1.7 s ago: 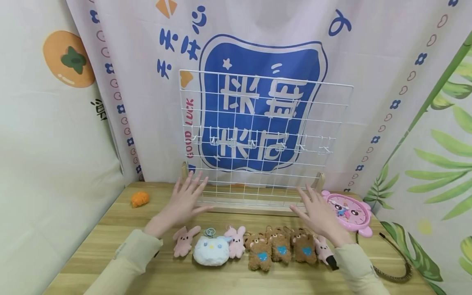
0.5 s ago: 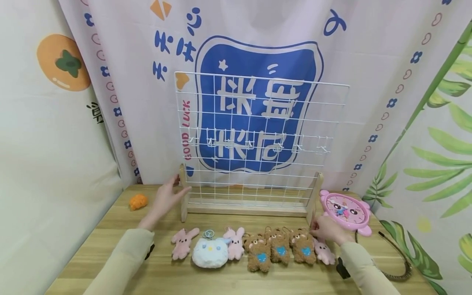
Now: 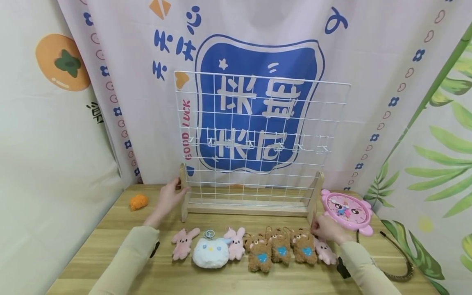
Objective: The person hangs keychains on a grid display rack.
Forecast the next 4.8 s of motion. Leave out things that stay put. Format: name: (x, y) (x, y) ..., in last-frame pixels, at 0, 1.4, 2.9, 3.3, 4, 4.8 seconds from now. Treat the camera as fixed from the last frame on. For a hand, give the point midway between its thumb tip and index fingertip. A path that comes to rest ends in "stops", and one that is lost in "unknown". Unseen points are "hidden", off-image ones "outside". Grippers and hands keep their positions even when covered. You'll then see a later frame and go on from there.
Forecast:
pink bunny keychain: (324, 252) (323, 246) (319, 172) (316, 177) stops
right hand: (305, 232) (319, 215) (324, 147) (324, 151) (300, 210) (286, 226)

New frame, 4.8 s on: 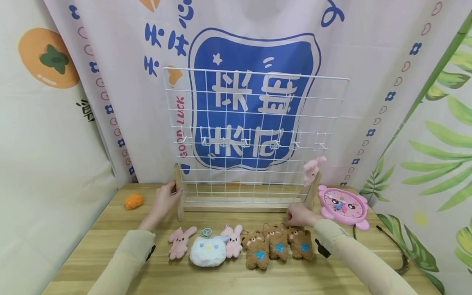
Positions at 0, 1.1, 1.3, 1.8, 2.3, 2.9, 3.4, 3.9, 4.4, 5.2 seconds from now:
brown bear keychain: (300, 243) (302, 242) (304, 239) (296, 214) (296, 179) (295, 170) (291, 172) stops
right hand: (283, 223) (292, 212) (296, 210) (300, 192) (299, 155) (295, 143) (295, 143) (293, 173) (268, 215) (263, 223)

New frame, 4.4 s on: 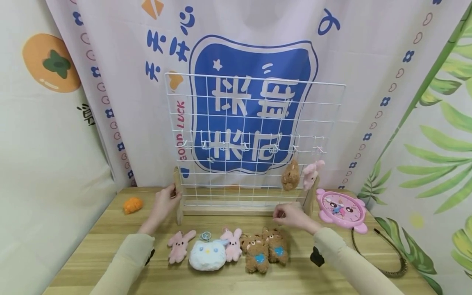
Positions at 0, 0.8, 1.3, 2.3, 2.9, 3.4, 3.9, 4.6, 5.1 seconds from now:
brown bear keychain: (276, 247) (276, 247) (278, 246) (275, 208) (273, 176) (270, 171) stops
right hand: (268, 219) (263, 227) (268, 216) (273, 177) (273, 146) (271, 143) (278, 147) (247, 225) (239, 233)

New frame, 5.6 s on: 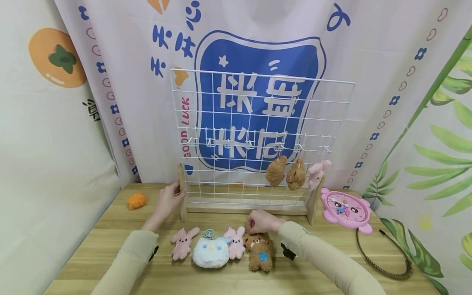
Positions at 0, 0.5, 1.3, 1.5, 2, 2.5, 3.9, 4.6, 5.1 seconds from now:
brown bear keychain: (260, 252) (260, 251) (252, 210) (254, 204) (248, 177) (249, 171) stops
right hand: (244, 231) (245, 221) (252, 192) (248, 176) (246, 147) (248, 142) (238, 199) (224, 224) (226, 225)

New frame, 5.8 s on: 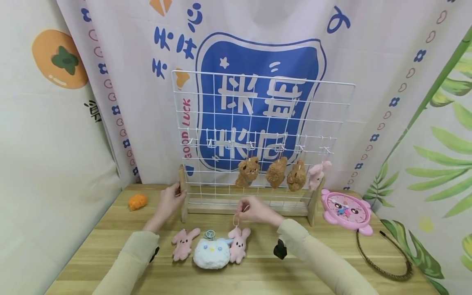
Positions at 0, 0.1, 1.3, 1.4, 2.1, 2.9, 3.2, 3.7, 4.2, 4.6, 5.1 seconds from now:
pink bunny keychain: (238, 245) (238, 244) (225, 177) (225, 173) (231, 169) (226, 168) stops
right hand: (233, 214) (234, 214) (224, 147) (224, 143) (226, 140) (215, 219) (208, 226) (203, 231) (205, 233) (207, 234) (207, 228)

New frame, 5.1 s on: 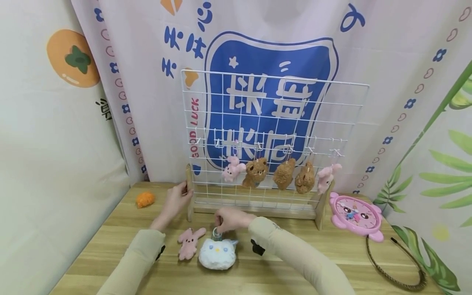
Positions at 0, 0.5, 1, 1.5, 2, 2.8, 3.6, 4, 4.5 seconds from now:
white-blue cat plush keychain: (218, 254) (217, 253) (225, 234) (221, 195) (220, 170) (222, 171) (218, 170) stops
right hand: (212, 228) (213, 223) (215, 210) (212, 173) (210, 145) (212, 142) (204, 199) (192, 225) (188, 226)

